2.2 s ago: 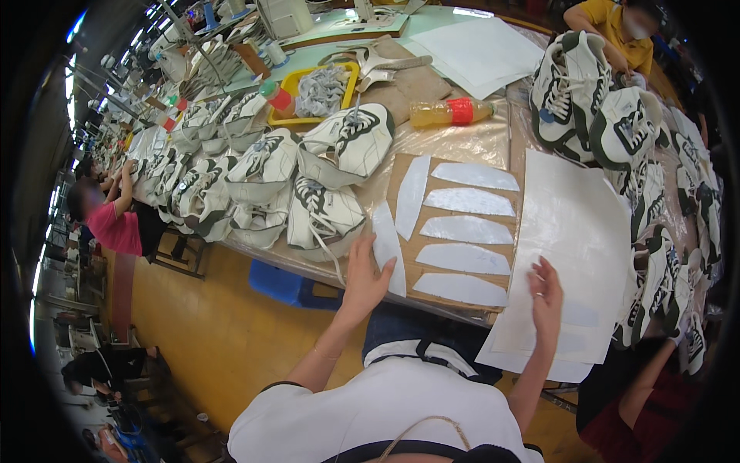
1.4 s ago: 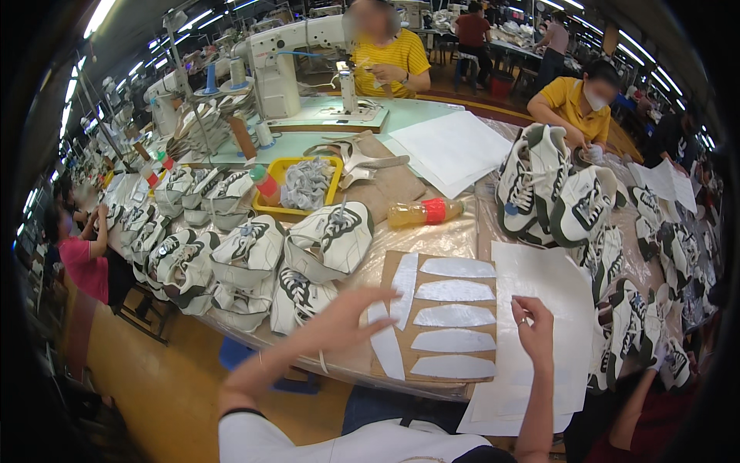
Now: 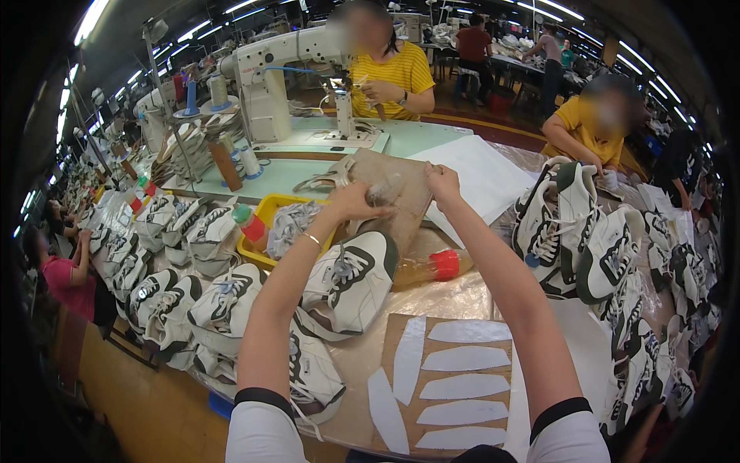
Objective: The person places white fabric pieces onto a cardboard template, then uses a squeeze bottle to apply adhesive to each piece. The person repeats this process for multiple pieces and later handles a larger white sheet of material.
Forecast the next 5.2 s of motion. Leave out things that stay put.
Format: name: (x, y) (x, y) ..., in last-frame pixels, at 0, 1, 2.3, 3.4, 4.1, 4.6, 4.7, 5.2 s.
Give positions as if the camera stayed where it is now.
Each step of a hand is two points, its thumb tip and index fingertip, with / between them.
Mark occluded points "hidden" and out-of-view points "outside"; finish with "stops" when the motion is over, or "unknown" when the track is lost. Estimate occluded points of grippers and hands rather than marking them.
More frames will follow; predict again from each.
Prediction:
plastic glue bottle with red label: (434, 267) (434, 267) (434, 267) (524, 276) (565, 422) (571, 410) stops
cardboard template with white fabric pieces: (445, 383) (445, 383) (449, 400) (438, 396) (436, 391) (432, 392) stops
bare brown board: (391, 197) (552, 129) (560, 412) stops
beige strap-shaped cutouts: (340, 182) (352, 184) (354, 196) stops
left hand: (385, 212)/(365, 199) (383, 237)/(377, 200) (426, 326)/(415, 313) (391, 451)/(416, 440) outside/(413, 437) outside/(409, 442) stops
right hand: (426, 162)/(426, 174) (646, 127)/(640, 114) (606, 435)/(619, 431) (519, 277)/(522, 259) (547, 413)/(556, 407) (576, 398)/(580, 392) (581, 397)/(584, 390) (586, 395)/(585, 388)

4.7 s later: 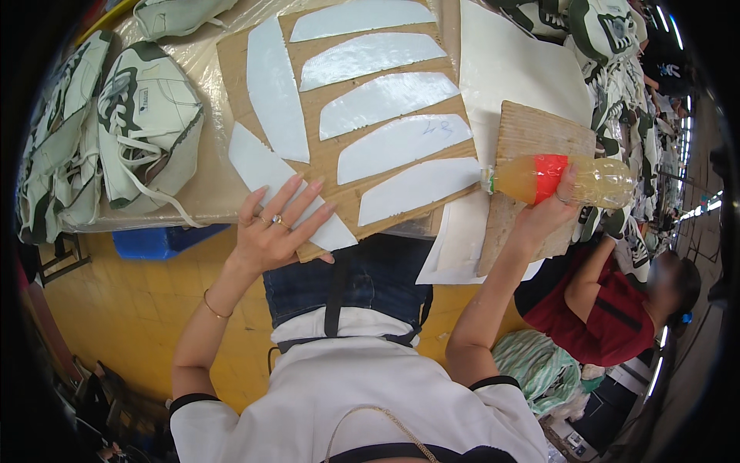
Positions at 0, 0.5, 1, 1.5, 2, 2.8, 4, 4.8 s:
plastic glue bottle with red label: (561, 181) (558, 180) (559, 181) (559, 183) (544, 200) (542, 179) (558, 186) (553, 179)
left hand: (335, 253)/(327, 204) (337, 254)/(326, 206) (337, 256)/(331, 206) (338, 257)/(330, 207) (339, 257)/(326, 207) (321, 256)/(301, 201) (326, 247)/(306, 199) (338, 246)/(318, 201)
right hand: (571, 167)/(569, 162) (575, 169)/(567, 160) (574, 171)/(570, 165) (572, 171)/(571, 166) (519, 180)/(551, 184) (531, 170)/(538, 155) (570, 177)/(558, 163) (569, 168)/(559, 160)

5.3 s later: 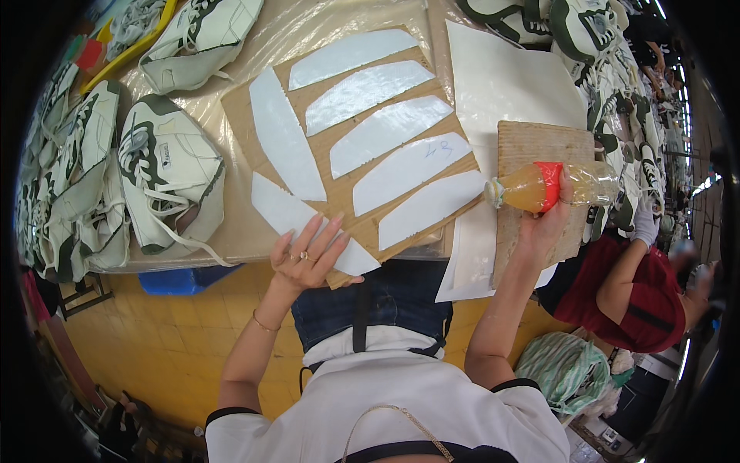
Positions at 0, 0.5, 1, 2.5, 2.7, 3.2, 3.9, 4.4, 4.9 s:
plastic glue bottle with red label: (555, 185) (558, 187) (542, 206) (536, 192) (543, 174) (537, 185) (543, 179) (499, 203) (481, 267)
right hand: (568, 172)/(560, 165) (562, 170)/(564, 165) (508, 181)/(534, 179) (519, 172)/(537, 168) (510, 158)/(538, 155) (508, 161)/(526, 157) (535, 159)/(539, 156) (432, 196)/(455, 183) (429, 244)/(442, 220)

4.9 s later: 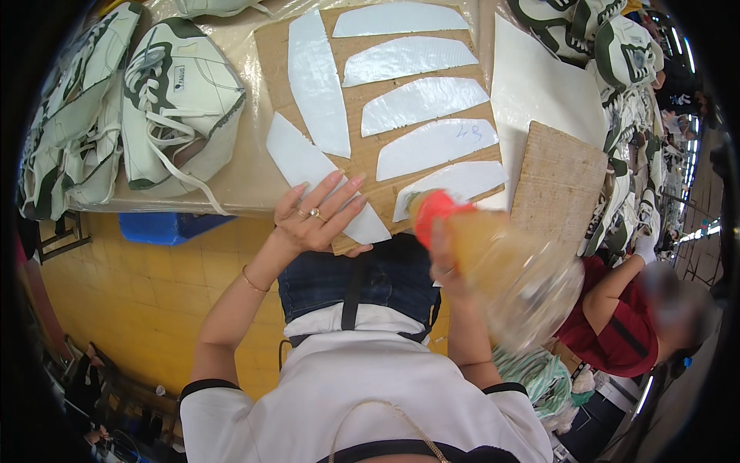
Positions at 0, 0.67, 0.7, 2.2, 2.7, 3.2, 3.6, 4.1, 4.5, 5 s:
plastic glue bottle with red label: (491, 257) (535, 239) (535, 237) (556, 150) (505, 160) (524, 148) (505, 139) (436, 159) (549, 141) (516, 112)
left hand: (370, 242)/(356, 198) (368, 251)/(353, 206) (368, 251)/(354, 206) (354, 234)/(344, 195) (356, 235)/(344, 195) (355, 236)/(343, 196) (356, 238)/(342, 197) (355, 239)/(340, 199) (357, 237)/(344, 198) (358, 238)/(346, 197)
right hand: (442, 224)/(460, 203) (485, 220)/(497, 202) (480, 223)/(493, 201) (526, 126)/(532, 127) (453, 150)/(473, 138) (472, 135)/(488, 129) (464, 123)/(486, 113) (400, 154)/(423, 135) (516, 120)/(525, 120) (496, 101)/(502, 98)

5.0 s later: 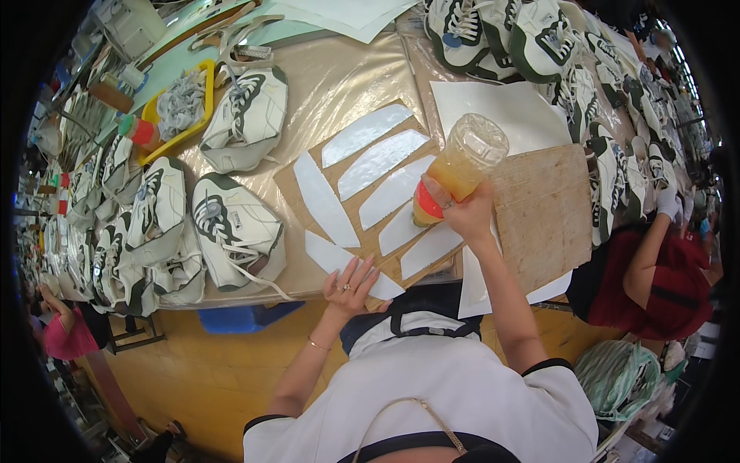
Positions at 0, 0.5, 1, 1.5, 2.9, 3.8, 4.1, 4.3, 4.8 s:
plastic glue bottle with red label: (459, 169) (478, 152) (439, 156) (488, 139) (443, 171) (461, 120) (449, 111) (368, 165) (406, 129)
right hand: (439, 171)/(447, 162) (446, 153)/(458, 147) (408, 163)/(415, 155) (466, 130)/(472, 132) (413, 174)/(422, 163) (435, 117)/(443, 116) (417, 116)/(426, 111) (350, 177)/(356, 153) (374, 145)/(383, 128)

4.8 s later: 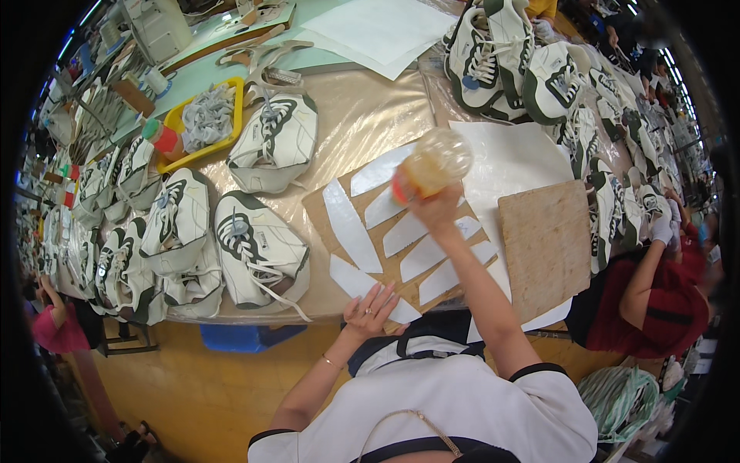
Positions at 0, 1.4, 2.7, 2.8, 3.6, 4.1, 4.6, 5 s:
plastic glue bottle with red label: (430, 166) (456, 139) (451, 119) (439, 126) (357, 153) (351, 149) (442, 117) (440, 126)
right hand: (400, 179)/(409, 164) (430, 144)/(440, 136) (430, 121)/(438, 118) (416, 133)/(424, 126) (346, 172)/(353, 149) (338, 163)/(345, 146) (416, 122)/(425, 117) (418, 119)/(426, 121)

